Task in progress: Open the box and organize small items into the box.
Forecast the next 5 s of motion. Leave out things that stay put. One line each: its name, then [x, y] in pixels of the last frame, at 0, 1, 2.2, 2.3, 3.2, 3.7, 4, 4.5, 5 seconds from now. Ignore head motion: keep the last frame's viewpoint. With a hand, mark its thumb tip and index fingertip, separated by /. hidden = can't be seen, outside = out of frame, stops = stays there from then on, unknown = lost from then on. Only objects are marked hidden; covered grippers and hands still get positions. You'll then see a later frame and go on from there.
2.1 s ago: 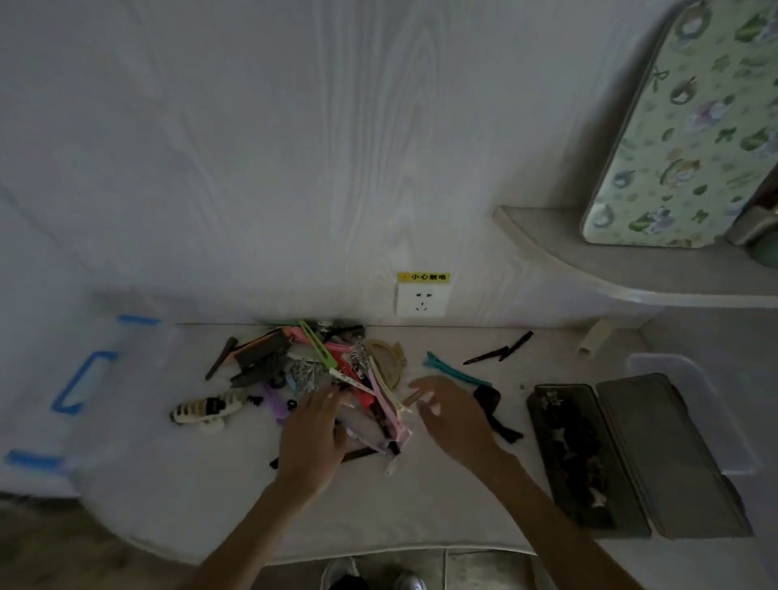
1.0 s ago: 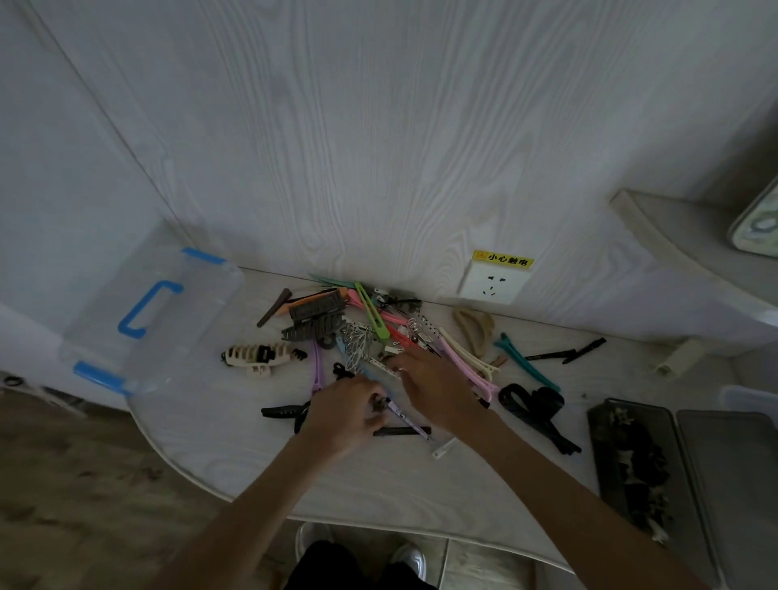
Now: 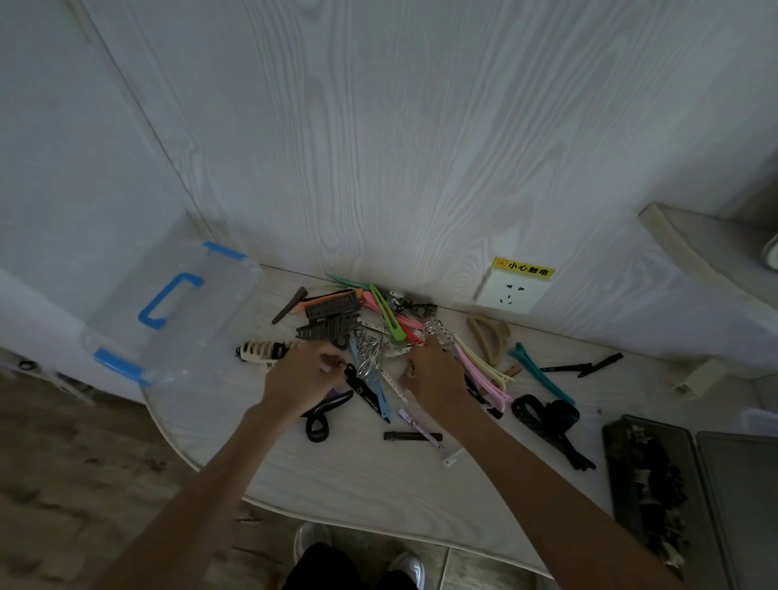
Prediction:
left hand: [344, 363]/[346, 359] [665, 495]/[671, 463] [382, 328]/[390, 303] [394, 322]/[407, 296] [412, 318]/[410, 310] [424, 322]/[424, 313] [538, 384]/[537, 382] [584, 430]/[592, 427] [390, 351]/[401, 343]
right hand: [409, 370]/[412, 360] [735, 534]/[700, 477] [434, 325]/[429, 318] [428, 323]/[421, 307] [421, 325]/[420, 325] [467, 322]/[459, 324] [622, 409]/[601, 406] [720, 447]/[695, 449] [430, 332]/[418, 311]

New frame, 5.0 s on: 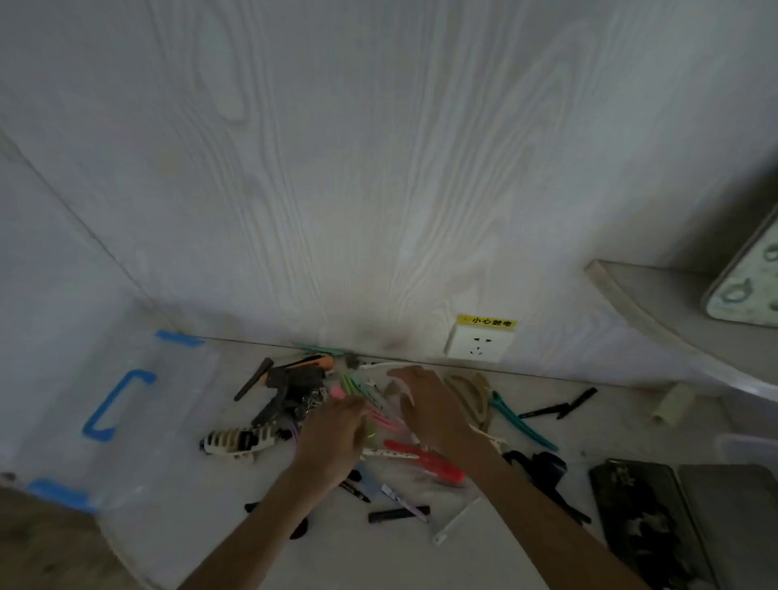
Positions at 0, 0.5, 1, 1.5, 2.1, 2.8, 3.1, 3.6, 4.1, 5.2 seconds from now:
cream toothed claw clip: [238, 442] [238, 442] [238, 442] [238, 442] [238, 442] [252, 441] [257, 443] [267, 440] hidden [259, 438]
dark brown claw clip: [289, 401] [289, 401] [289, 401] [289, 401] [289, 401] [289, 401] [289, 401] [289, 401] [319, 442] [301, 438]
left hand: [365, 422]/[376, 411] [349, 363]/[356, 346] [382, 375]/[385, 369] [635, 494]/[612, 481] [487, 466]/[498, 462] [236, 464]/[221, 426] [254, 455]/[247, 427] [267, 408]/[264, 401] [302, 434]/[295, 421] [235, 474]/[234, 462]
right hand: [404, 396]/[390, 374] [380, 374]/[373, 370] [441, 394]/[436, 384] [716, 521]/[702, 520] [570, 473]/[557, 468] [284, 449]/[286, 436] [297, 462]/[315, 451] [340, 374]/[338, 378] [307, 389]/[307, 372] [363, 395]/[359, 389]

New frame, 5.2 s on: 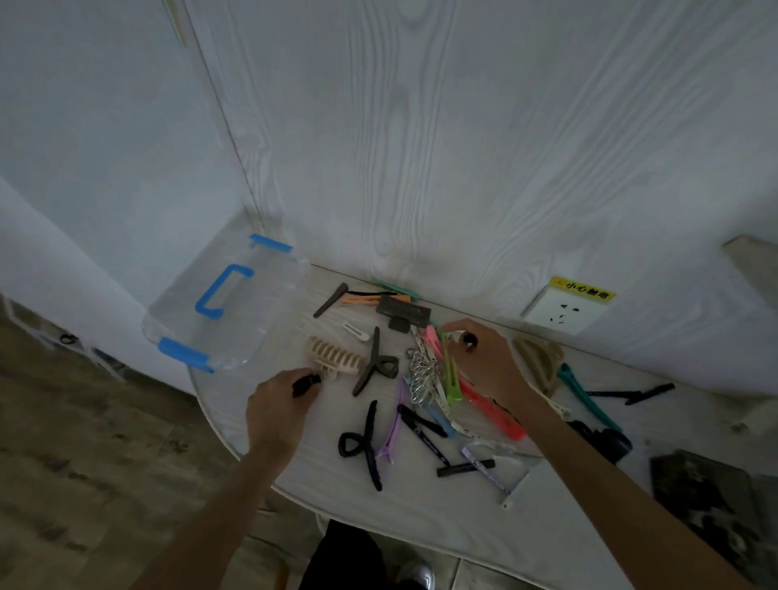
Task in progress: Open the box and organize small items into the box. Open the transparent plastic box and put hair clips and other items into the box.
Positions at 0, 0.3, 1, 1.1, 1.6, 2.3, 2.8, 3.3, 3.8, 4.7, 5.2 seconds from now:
clear plastic box with hinged lid: outside outside outside outside outside outside outside outside [706, 466] [633, 589] [641, 541]
dark gray box with open lid: [717, 511] [717, 511] [717, 511] [717, 511] [717, 511] [696, 541] [726, 574] outside outside stops
large black claw clip: [603, 440] [603, 440] [603, 440] [603, 440] [603, 440] [603, 440] [603, 440] [603, 440] [561, 389] [548, 435] [548, 435]
left hand: [315, 380]/[313, 370] [351, 375]/[345, 364] outside/[774, 535] outside [720, 539]/[674, 557] [671, 538]/[659, 525] [692, 561]/[685, 549] [772, 567]/[762, 540] [567, 434]/[590, 434] outside/[594, 524] [608, 477]/[610, 481]
right hand: [444, 336]/[439, 330] [498, 377]/[488, 379] outside outside outside outside outside outside outside outside [673, 555]/[653, 558]

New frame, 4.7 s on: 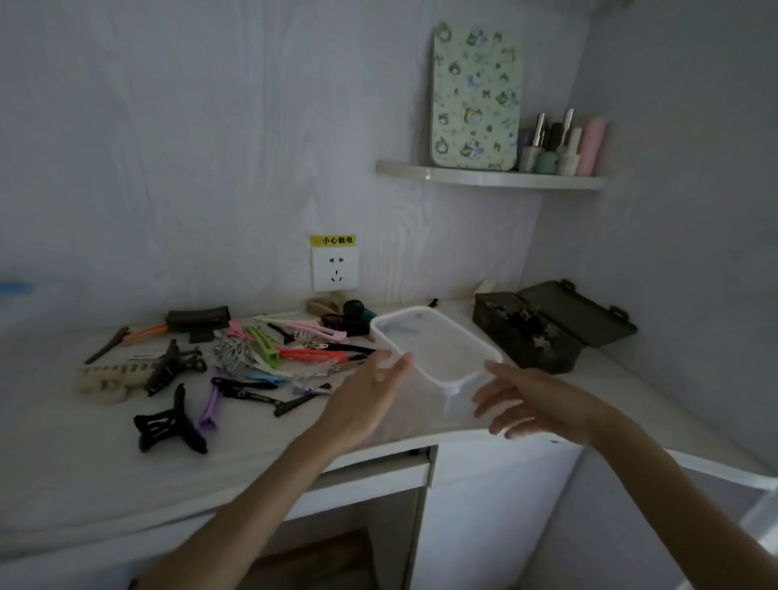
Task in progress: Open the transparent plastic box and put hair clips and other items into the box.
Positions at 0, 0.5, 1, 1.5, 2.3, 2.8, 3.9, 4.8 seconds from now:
clear plastic box with hinged lid: [435, 355] [437, 345] [425, 336] [424, 335] [431, 333] [433, 324] stops
lavender patterned hair clip: [315, 394] [315, 394] [315, 394] [315, 394] [315, 394] [315, 394] [319, 382] [404, 308]
clear white hair clip: hidden hidden hidden hidden hidden hidden [385, 355] [461, 324]
left hand: [417, 354]/[405, 355] [397, 321]/[402, 327] [437, 377]/[397, 315] [424, 368]/[387, 327] [411, 371]/[401, 325] [298, 363]/[312, 359] [323, 390]/[323, 371] [403, 310]/[399, 299]
right hand: [485, 366]/[476, 408] [458, 342]/[461, 368] [437, 327]/[437, 357] [474, 304]/[458, 313] [422, 280]/[418, 275] [342, 396]/[373, 380] [387, 360]/[375, 344] [458, 326]/[449, 315]

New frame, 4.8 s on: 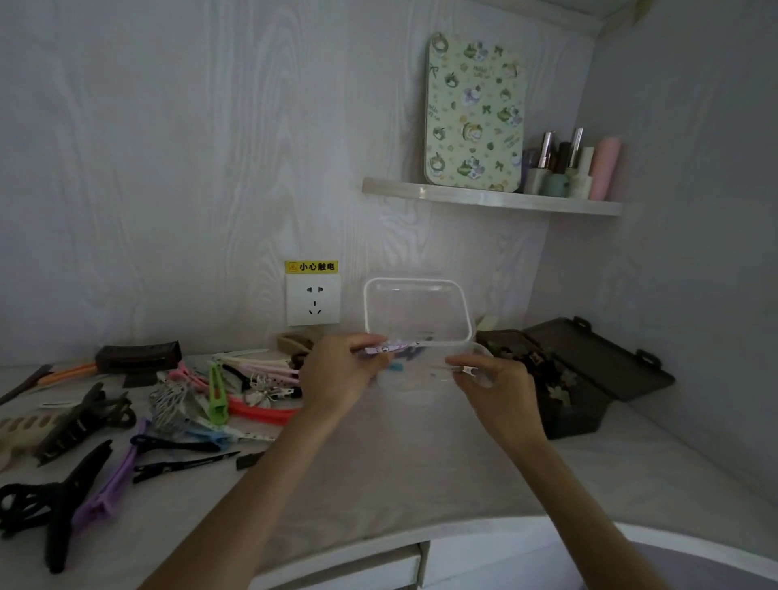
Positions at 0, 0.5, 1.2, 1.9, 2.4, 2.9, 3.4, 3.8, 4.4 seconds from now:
long light pink hair clip: [267, 370] [267, 370] [277, 376] [279, 376] [279, 376] [279, 376] [293, 377] [279, 362] [405, 318]
lavender patterned hair clip: [391, 348] [429, 396] stops
black pointed hair clip: hidden hidden hidden [307, 406] [307, 406] [312, 404] [316, 402] [312, 388] [401, 355]
long black hair clip: hidden hidden [299, 391] [323, 363] [436, 338] [422, 365] [422, 365] [422, 365] hidden
left hand: [390, 351]/[386, 337] [395, 344]/[396, 336] [271, 376]/[286, 368] [256, 376]/[269, 362] [293, 346]/[301, 336] [414, 340]/[424, 317] [272, 364]/[297, 353] [276, 357]/[293, 347] [381, 332]/[398, 298]
right hand: [458, 372]/[447, 358] [453, 390]/[442, 368] [316, 391]/[307, 372] [311, 366]/[301, 351] [441, 332]/[425, 327] [446, 344]/[429, 324] [302, 398]/[307, 376] [314, 388]/[307, 378] [449, 334]/[442, 315]

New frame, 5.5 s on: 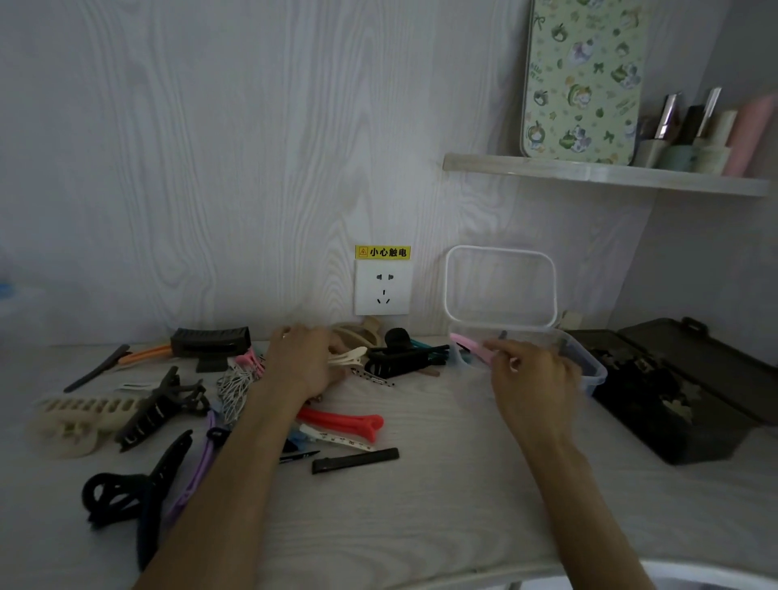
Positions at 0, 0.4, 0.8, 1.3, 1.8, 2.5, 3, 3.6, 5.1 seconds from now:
long red hair clip: [343, 422] [343, 422] [343, 422] [343, 422] [343, 422] [356, 406] [411, 352] [555, 356] [532, 375]
long light pink hair clip: [477, 349] [493, 362] stops
long pale yellow hair clip: [346, 358] [340, 280] [312, 271] [511, 388] stops
flat black hair clip: [355, 460] [355, 460] [355, 460] [355, 460] [355, 460] [371, 426] [411, 386] [527, 349] hidden
black hair clip with white lettering: [298, 455] [298, 455] [298, 455] [298, 455] [298, 455] [313, 444] [363, 401] [424, 323] [495, 352]
white patterned hair clip: [337, 438] [337, 438] [337, 438] [337, 438] [337, 438] [356, 413] [407, 367] hidden [518, 361]
left hand: [351, 362]/[350, 343] [339, 280]/[344, 287] [312, 289]/[328, 283] [477, 350]/[490, 318] [346, 376]/[353, 367] [317, 441]/[323, 422] [369, 400]/[379, 390] [406, 332]/[422, 317] [294, 381]/[299, 375]
right hand: [508, 356]/[488, 346] [452, 335]/[442, 317] [374, 370]/[380, 370] [563, 351]/[543, 343] [339, 475]/[329, 408] [356, 414]/[357, 380] [397, 376]/[411, 343] [532, 352]/[515, 325] [335, 383]/[311, 375]

